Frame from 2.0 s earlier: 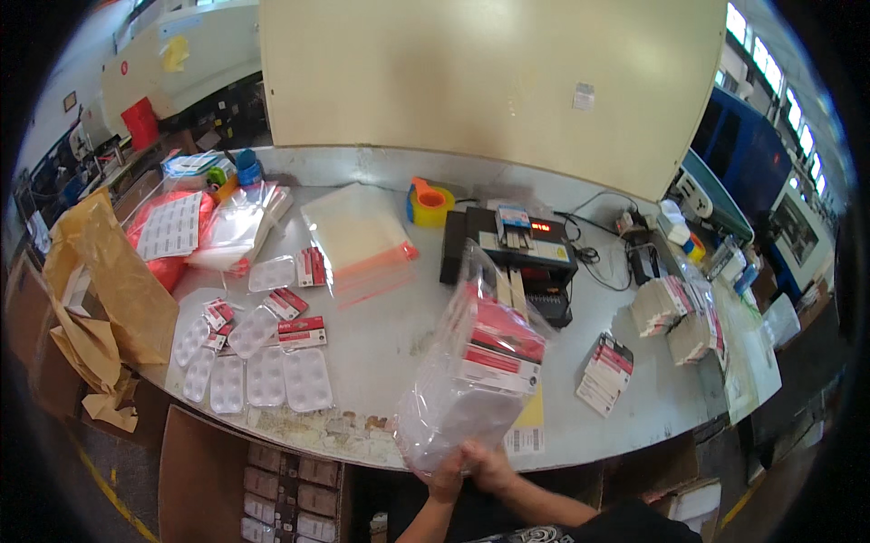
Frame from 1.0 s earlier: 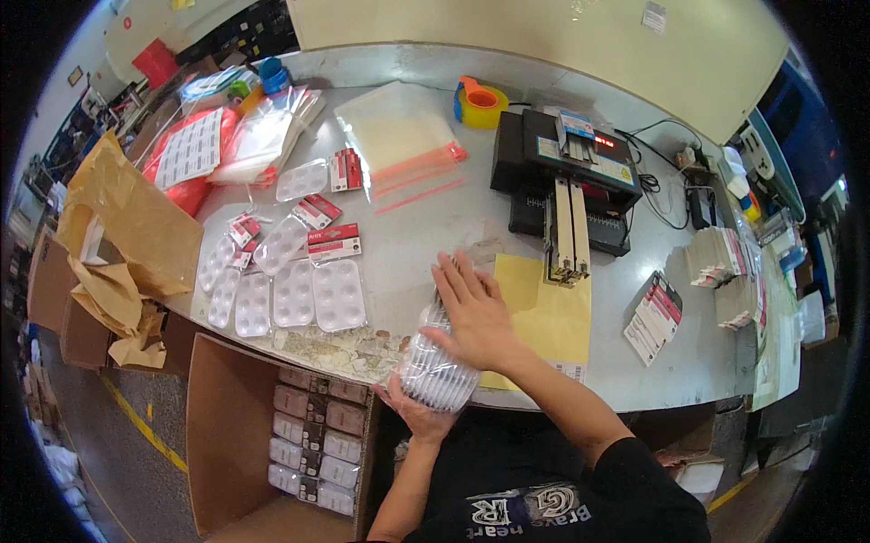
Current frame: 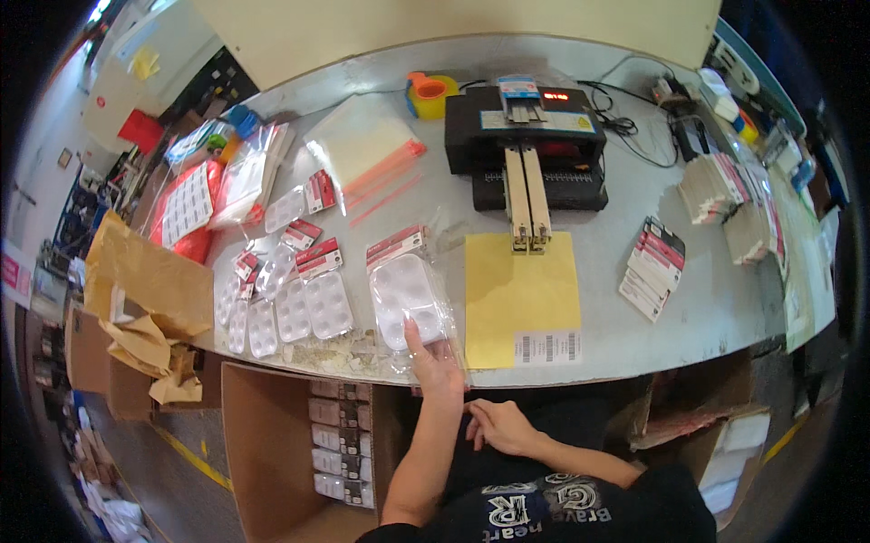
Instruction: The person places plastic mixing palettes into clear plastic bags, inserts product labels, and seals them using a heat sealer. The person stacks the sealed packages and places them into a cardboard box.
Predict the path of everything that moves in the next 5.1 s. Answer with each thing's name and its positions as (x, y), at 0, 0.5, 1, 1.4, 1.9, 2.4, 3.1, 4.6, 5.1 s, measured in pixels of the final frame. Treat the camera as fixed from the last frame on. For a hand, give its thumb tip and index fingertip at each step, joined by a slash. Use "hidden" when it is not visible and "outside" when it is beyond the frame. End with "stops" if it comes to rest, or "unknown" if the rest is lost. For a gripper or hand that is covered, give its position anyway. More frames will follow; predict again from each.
clear bag of packaged palettes: (408, 296) (426, 302) (437, 301) (430, 309) (433, 307) (429, 305) (423, 306) (483, 427) (400, 344)
thin red peel-off strip: hidden hidden hidden (446, 401) (428, 407) (533, 406) hidden hidden hidden
left hand: (406, 321)/(418, 312) (439, 337)/(441, 327) (448, 396)/(399, 381) (422, 402)/(418, 402) (419, 400)/(417, 402) (414, 397)/(410, 401) (410, 406)/(411, 399) (441, 437)/(429, 416) (447, 340)/(416, 299)
right hand: (475, 413)/(463, 411) (453, 380)/(433, 363) (493, 414)/(480, 410) (456, 418)/(454, 411) (428, 412)/(429, 404) (575, 425)/(576, 418) (501, 379)/(488, 375) (516, 403)/(516, 377) (425, 384)/(418, 369)

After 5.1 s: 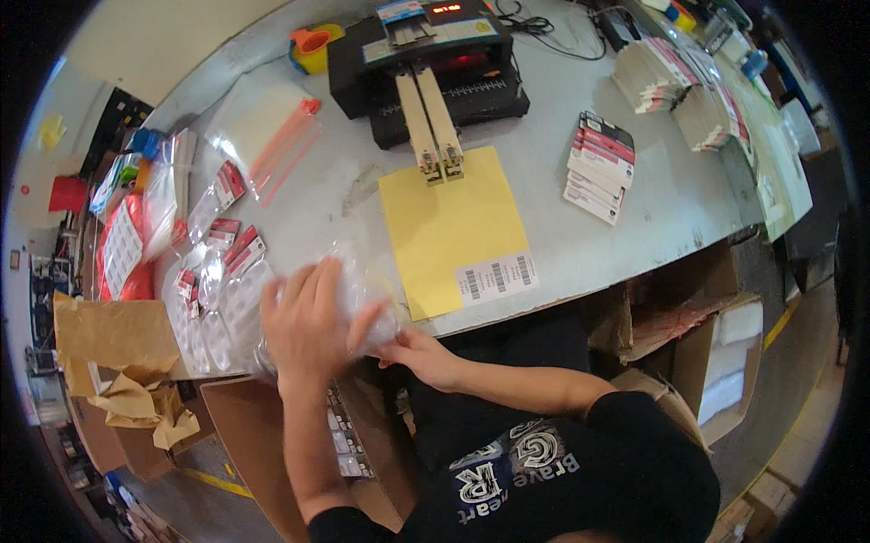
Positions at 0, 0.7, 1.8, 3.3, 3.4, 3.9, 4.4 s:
clear bag of packaged palettes: (340, 315) (312, 275) (312, 275) (317, 271) (314, 269) (297, 352) (359, 502)
yellow label backing sheet: (457, 233) (478, 252) (482, 256) (448, 212) stops
white barcode sticker: (472, 284) (472, 284) (476, 319) (315, 267) (314, 264) hidden hidden
left hand: (376, 302)/(331, 267) (472, 331)/(475, 326) (442, 301)/(456, 313) (370, 309)/(339, 282) (355, 318)/(326, 298) (333, 413)/(302, 370) (355, 492)/(353, 486)
right hand: (376, 350)/(368, 334) (501, 306)/(490, 286) (483, 302)/(482, 294) (304, 241)/(312, 223) (309, 206)/(323, 189) (375, 420)/(342, 405) (338, 347)/(321, 349)

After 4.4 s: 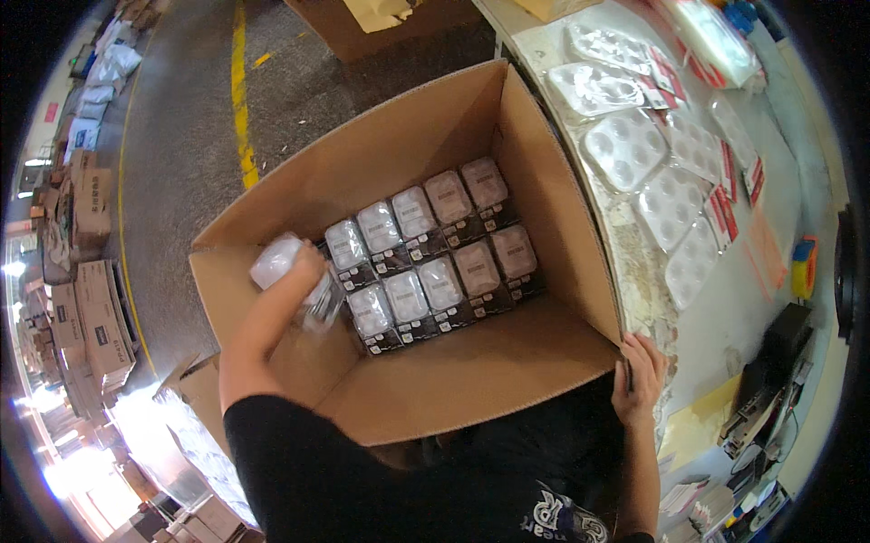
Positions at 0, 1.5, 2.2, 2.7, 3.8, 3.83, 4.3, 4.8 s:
clear bag of packaged palettes: (296, 278) (321, 264) hidden hidden hidden hidden hidden hidden
stack of bagged white palettes: hidden hidden hidden outside (362, 477) (365, 481) (513, 533) (594, 512)
stack of bagged white palettes: hidden hidden hidden hidden hidden hidden (400, 542) (381, 422)
left hand: (313, 277)/(318, 268) (331, 273)/(298, 264) (489, 245)/(483, 209) (628, 506)/(624, 494) (479, 512)/(513, 517) (478, 515)/(513, 521) outside outside/(601, 525)
right hand: (625, 358)/(627, 343) (643, 374)/(645, 369) (611, 368)/(622, 354) outside (365, 477)/(354, 485) (369, 481)/(358, 487) (472, 540)/outside (373, 399)/(374, 425)

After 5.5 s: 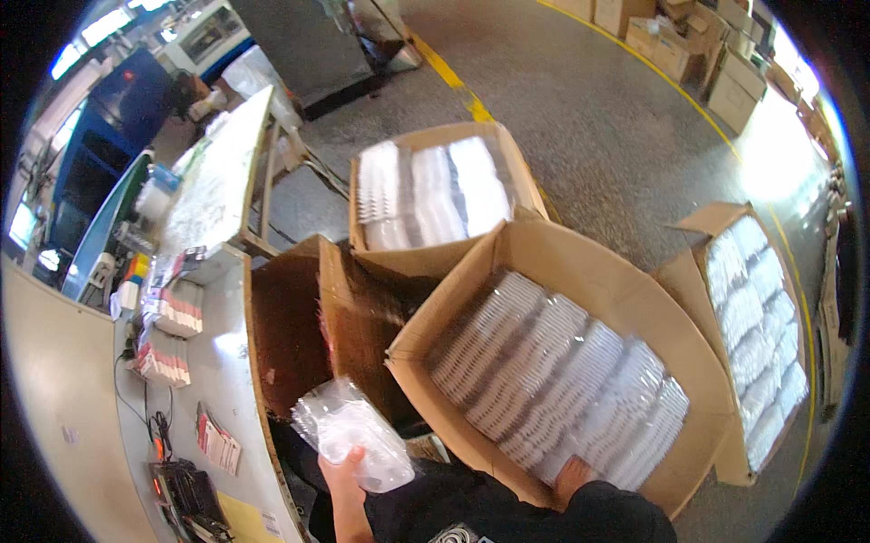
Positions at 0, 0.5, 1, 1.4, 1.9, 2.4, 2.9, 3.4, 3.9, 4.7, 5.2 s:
stack of bagged white palettes: (356, 438) (324, 477) (292, 538) outside outside outside outside outside outside stops
stack of bagged white palettes: (560, 462) (453, 495) (269, 500) (257, 518) (243, 527) (242, 525) (265, 521) (261, 519) (266, 517) (276, 528) (173, 432)
left hand: (360, 446)/(339, 425) (316, 476)/(310, 464) (279, 538)/(290, 539) (286, 541)/outside (259, 528)/(260, 536) outside outside outside (269, 533)/(260, 535) outside outside
right hand: (574, 455)/(581, 439) (595, 377)/(594, 352) (276, 485)/(264, 459) (258, 511)/(269, 493) (256, 513)/(243, 493) (249, 509)/(235, 482) (278, 531)/(270, 507) (266, 526)/(259, 487) (272, 524)/(259, 482) (280, 538)/(269, 508) (170, 425)/(174, 415)

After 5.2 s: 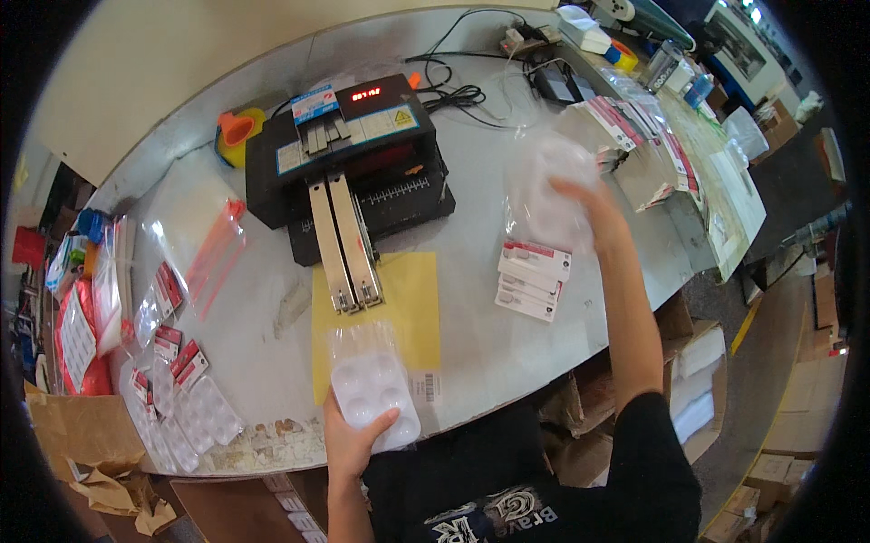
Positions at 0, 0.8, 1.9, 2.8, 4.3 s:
stack of bagged white palettes: (372, 395) (422, 409) (415, 406) stops
stack of bagged white palettes: (555, 193) (486, 154) stops
fanned pile of header cards: (533, 274) (530, 262) (519, 301) (520, 309) (533, 291)
red Artix header card: hidden hidden hidden (517, 303) (525, 287)
bagged white six-well palette: (374, 399) (422, 412) stops
left hand: (395, 411)/(360, 378) (444, 429)/(391, 398) (377, 385)/(360, 380) (541, 362)/(500, 341) (372, 438)/(375, 428)
right hand: (559, 184)/(551, 171) (533, 274)/(541, 209) (524, 301)/(544, 239) (517, 341)/(527, 259) (525, 332)/(554, 250)

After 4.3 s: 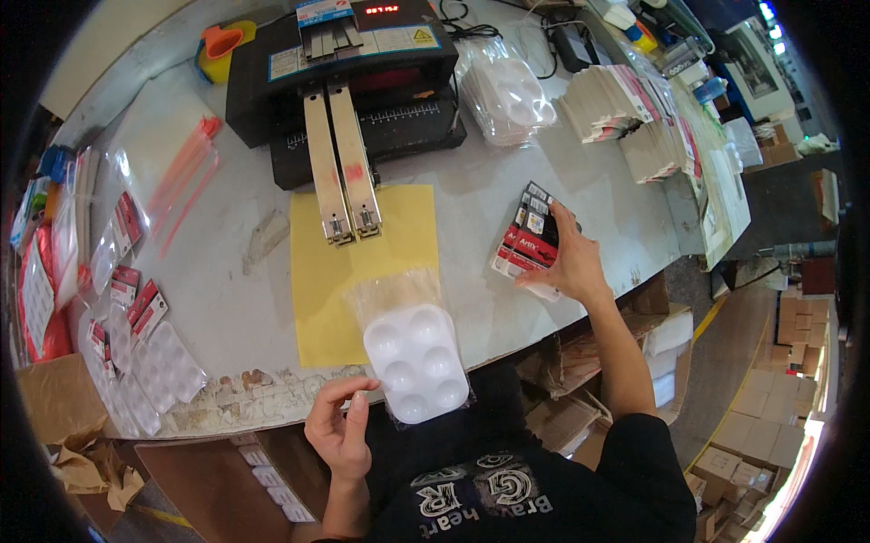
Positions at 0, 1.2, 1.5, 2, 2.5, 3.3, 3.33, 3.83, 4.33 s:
red Artix header card: (534, 235) (433, 299) (434, 306) (392, 313) (384, 307) (345, 233) (345, 234) (207, 284) (207, 284)
bagged white six-well palette: (416, 364) (422, 395) (421, 394) (406, 401) (404, 396) (375, 322) (375, 323) (233, 347) (233, 347)
left hand: (358, 395)/(361, 383) (386, 355)/(382, 346) (389, 355)/(387, 347) (345, 358)/(352, 350) (338, 354)/(352, 355) (309, 261)/(320, 284) (311, 263)/(322, 285) (267, 329)/(256, 336) (345, 335)/(345, 340)
right hand: (519, 284)/(558, 203) (421, 333)/(420, 289) (422, 339)/(416, 298) (448, 323)/(456, 319) (452, 329)/(455, 340) (395, 239)/(392, 252) (396, 240)/(393, 253) (541, 234)/(561, 198) (516, 288)/(550, 208)

